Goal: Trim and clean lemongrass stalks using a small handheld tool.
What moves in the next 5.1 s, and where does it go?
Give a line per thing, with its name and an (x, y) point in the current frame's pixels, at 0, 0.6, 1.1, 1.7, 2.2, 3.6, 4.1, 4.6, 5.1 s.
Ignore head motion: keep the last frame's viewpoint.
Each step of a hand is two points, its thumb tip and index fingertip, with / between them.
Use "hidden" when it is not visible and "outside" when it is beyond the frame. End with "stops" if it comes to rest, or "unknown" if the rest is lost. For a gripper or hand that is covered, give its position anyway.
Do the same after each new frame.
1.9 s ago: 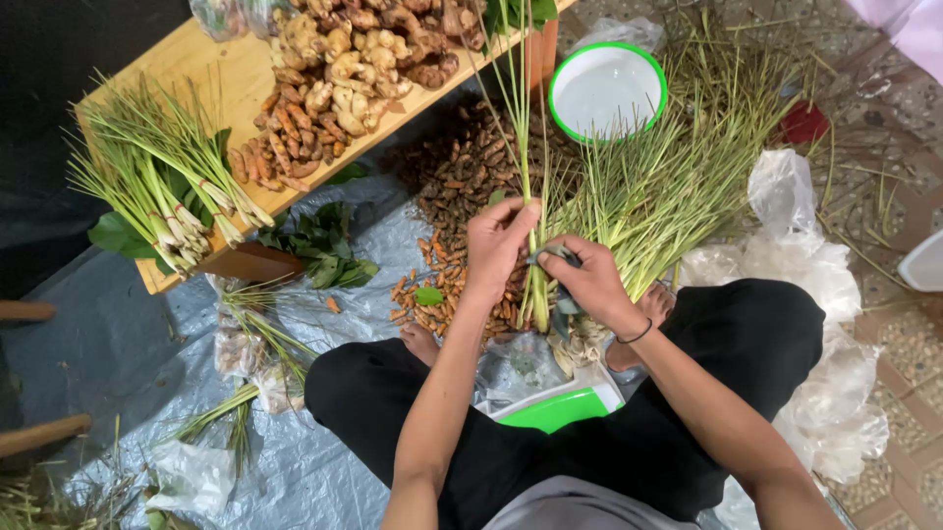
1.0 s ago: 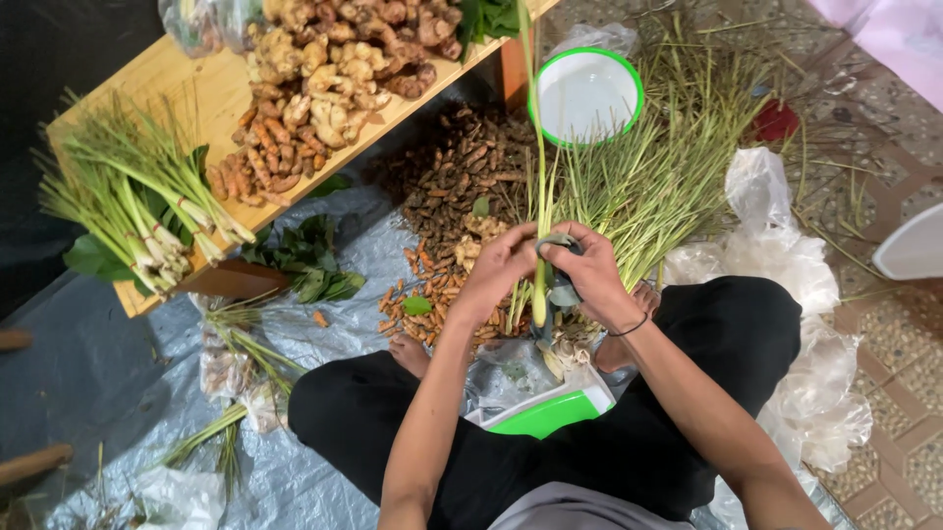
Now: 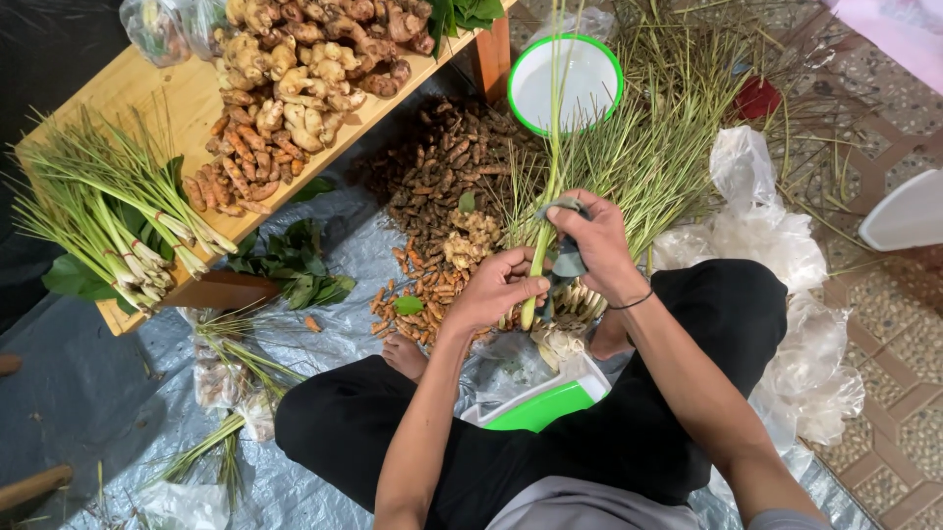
lemongrass stalk: (554, 184) (558, 185) (564, 192) (552, 186) (527, 178) (565, 176) (562, 176) (534, 184) (536, 194)
small trimming tool with grey cloth wrap: (566, 243) (575, 234) (585, 229) (589, 234) (583, 230) (570, 226) (567, 239) (562, 227) (564, 227)
left hand: (548, 281)/(554, 261) (547, 287)/(552, 275) (548, 293)/(553, 285) (526, 262)/(533, 255) (511, 246)/(512, 226) (536, 252)/(535, 243) (534, 251)/(534, 238) (515, 244)/(525, 237) (520, 246)/(528, 238)
right hand: (544, 213)/(550, 212) (559, 197)/(570, 197) (572, 187)/(581, 189) (578, 192)/(583, 196) (569, 196)/(591, 182) (555, 185)/(561, 191) (543, 205)/(552, 208) (540, 215)/(543, 184) (543, 213)/(533, 199)

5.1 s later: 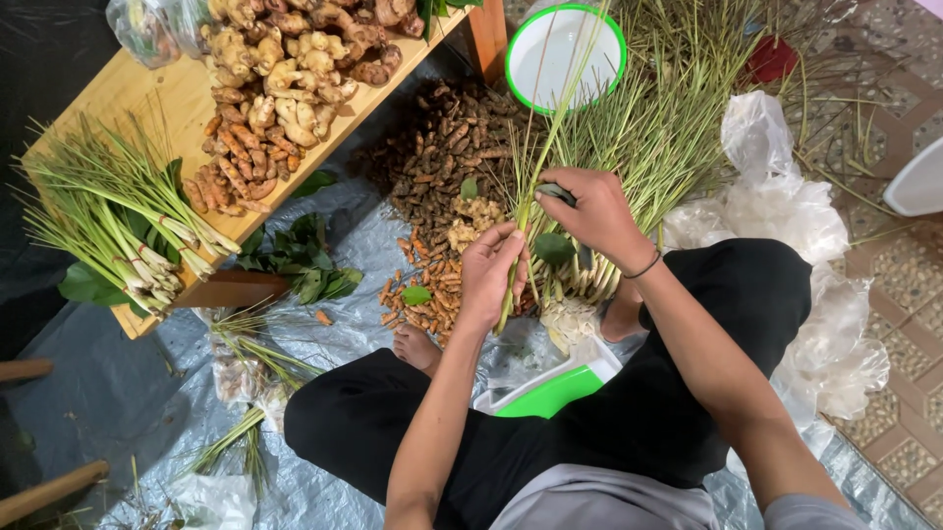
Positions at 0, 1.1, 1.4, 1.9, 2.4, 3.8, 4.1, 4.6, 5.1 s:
lemongrass stalk: (535, 180) (541, 175) (527, 180) (536, 191) (516, 208) (503, 210) (507, 209) (528, 206) (548, 214)
small trimming tool with grey cloth wrap: (566, 213) (564, 224) (566, 210) (556, 215) (641, 144) (568, 231) (552, 249) (551, 247) (566, 232)
left hand: (520, 236)/(529, 227) (529, 233)/(529, 217) (511, 231)/(518, 219) (515, 238)/(518, 226) (506, 253)/(519, 283) (500, 238)/(513, 226) (501, 240)/(512, 224) (519, 246)/(522, 227) (527, 250)/(536, 237)
right hand: (543, 199)/(533, 186) (543, 191)/(563, 204) (540, 196)/(532, 183) (537, 210)/(555, 205) (633, 107)/(644, 124) (549, 209)/(540, 191) (531, 231)/(529, 223) (517, 222)/(533, 226) (548, 184)/(554, 202)

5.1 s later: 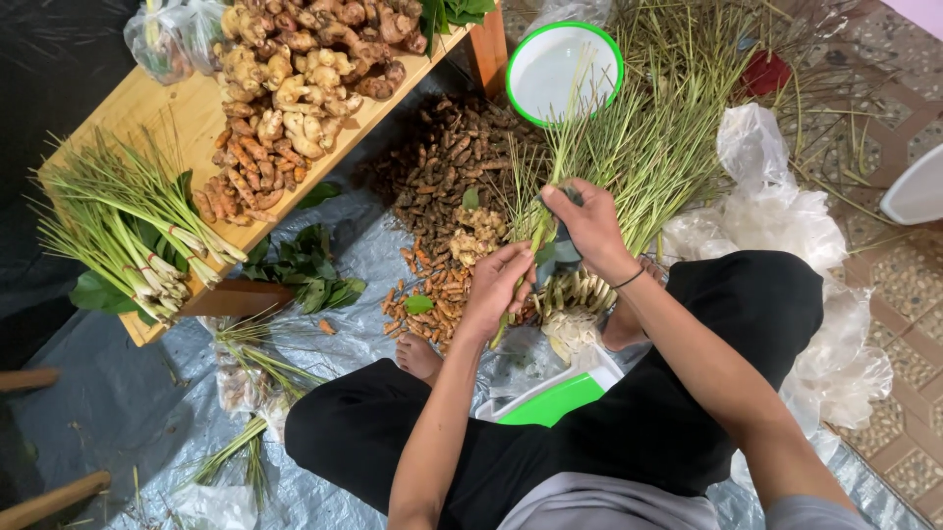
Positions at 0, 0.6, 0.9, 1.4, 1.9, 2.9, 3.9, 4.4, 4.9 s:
lemongrass stalk: (545, 218) (554, 214) (563, 218) (570, 220) (492, 215) (533, 230) (531, 241) (542, 239) (551, 252)
small trimming tool with grey cloth wrap: (563, 236) (578, 225) (591, 211) (628, 194) (647, 190) (560, 248) (556, 254) (576, 239) (619, 202)
left hand: (525, 253)/(533, 241) (533, 256)/(549, 250) (533, 261)/(549, 264) (528, 268)/(544, 275) (483, 250)/(495, 246) (516, 256)/(522, 225) (520, 257)/(526, 226) (524, 264)/(537, 233) (533, 274)/(551, 247)
right hand: (545, 189)/(551, 207) (560, 176)/(569, 197) (587, 151)/(589, 174) (647, 118)/(646, 137) (628, 146)/(638, 131) (538, 205)/(538, 212) (526, 226)/(537, 226) (557, 185)/(566, 200) (618, 132)/(617, 140)

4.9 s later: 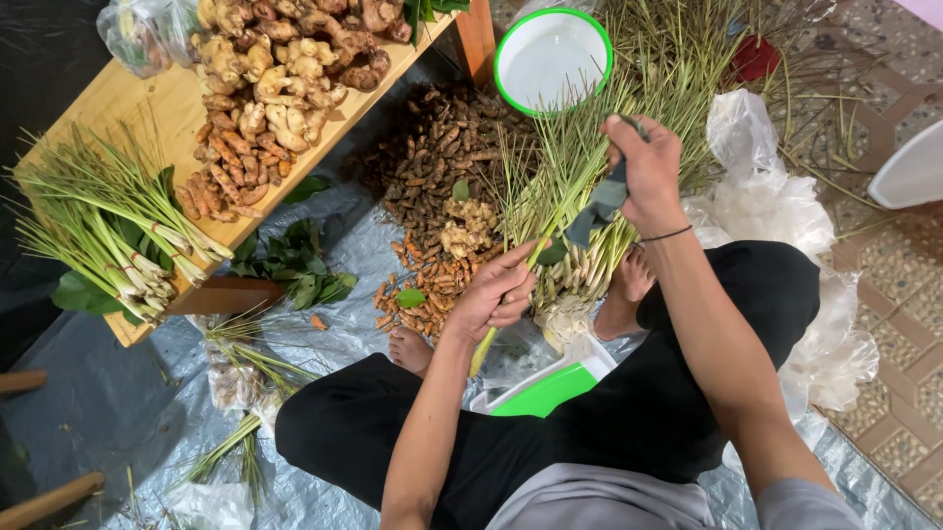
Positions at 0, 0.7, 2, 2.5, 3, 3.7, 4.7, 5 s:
lemongrass stalk: (541, 243) (464, 223) (472, 207) (456, 217) (467, 226) (457, 222) (478, 222) (460, 219)
small trimming tool with grey cloth wrap: (609, 191) (564, 278) (526, 302) (526, 300) (518, 292) (524, 316) (514, 285) (517, 313)
left hand: (522, 266)/(541, 238) (467, 230)/(475, 222) (480, 233)/(488, 219) (461, 221)/(471, 205) (472, 229)/(481, 226) (462, 227)/(471, 221) (482, 229)/(495, 219) (470, 228)/(478, 219)
right hand: (606, 120)/(605, 128) (514, 246)/(522, 255) (488, 305)/(508, 310) (492, 291)/(501, 302) (487, 278)/(495, 297) (493, 326)/(499, 323) (484, 260)/(488, 278) (482, 299)/(492, 316)

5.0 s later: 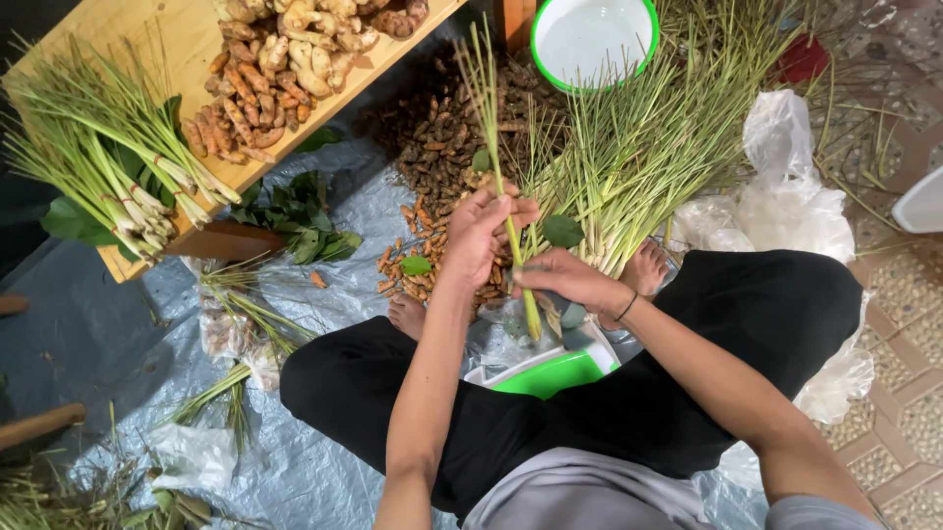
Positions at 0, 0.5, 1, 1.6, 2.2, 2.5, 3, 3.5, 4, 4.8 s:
lemongrass stalk: (500, 188) (507, 198) (506, 198) (503, 176) (472, 173) (474, 169) (474, 172) (483, 169) (477, 168) (475, 170)
left hand: (508, 199)/(517, 190) (519, 207)/(523, 195) (518, 204)/(518, 194) (519, 213)/(531, 200) (486, 200)/(499, 193) (489, 199)/(502, 187) (484, 198)/(498, 189) (491, 201)/(515, 191) (482, 194)/(510, 188) (482, 195)/(507, 187)
right hand: (514, 275)/(521, 294) (515, 267)/(528, 291) (521, 251)/(532, 286) (513, 265)/(533, 285) (506, 277)/(519, 296) (505, 271)/(518, 294) (508, 276)/(515, 295) (511, 276)/(519, 300) (499, 297)/(500, 297) (507, 271)/(506, 291)

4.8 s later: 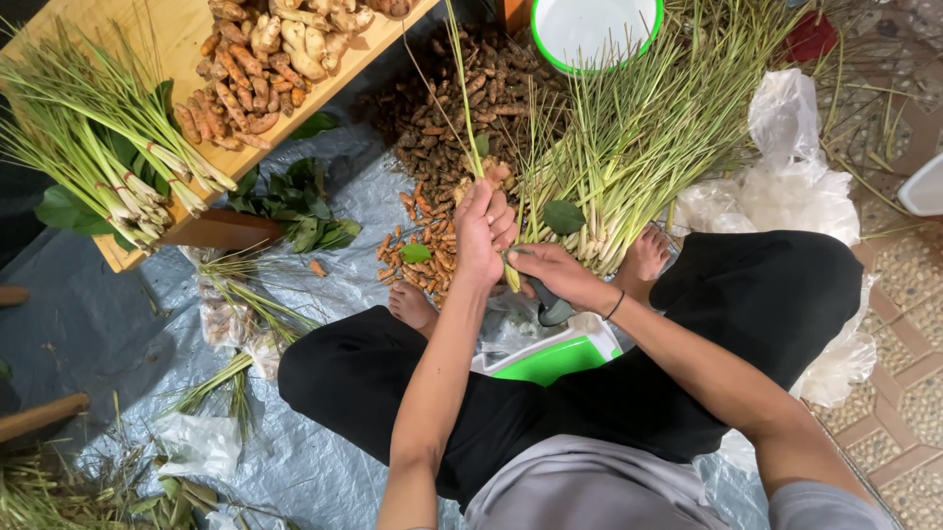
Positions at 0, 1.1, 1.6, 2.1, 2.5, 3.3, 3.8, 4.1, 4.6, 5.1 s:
lemongrass stalk: (474, 152) (475, 150) (475, 146) (473, 145) (466, 150) (464, 147) (457, 152) (456, 149) (455, 153) (443, 156)
left hand: (483, 178)/(508, 169) (478, 176)/(489, 185) (478, 182)/(503, 174) (474, 181)/(500, 176) (469, 179)/(492, 173) (469, 179)/(490, 171) (468, 179)/(480, 166) (474, 177)/(482, 164) (468, 181)/(488, 167) (454, 174)/(468, 165)
right hand: (508, 256)/(507, 277) (500, 273)/(502, 270) (498, 278)/(499, 274) (500, 278)/(501, 278) (497, 278)/(497, 268) (497, 278)/(498, 267) (503, 264)/(502, 265) (506, 273)/(496, 265) (510, 269)/(495, 264) (522, 241)/(520, 240)

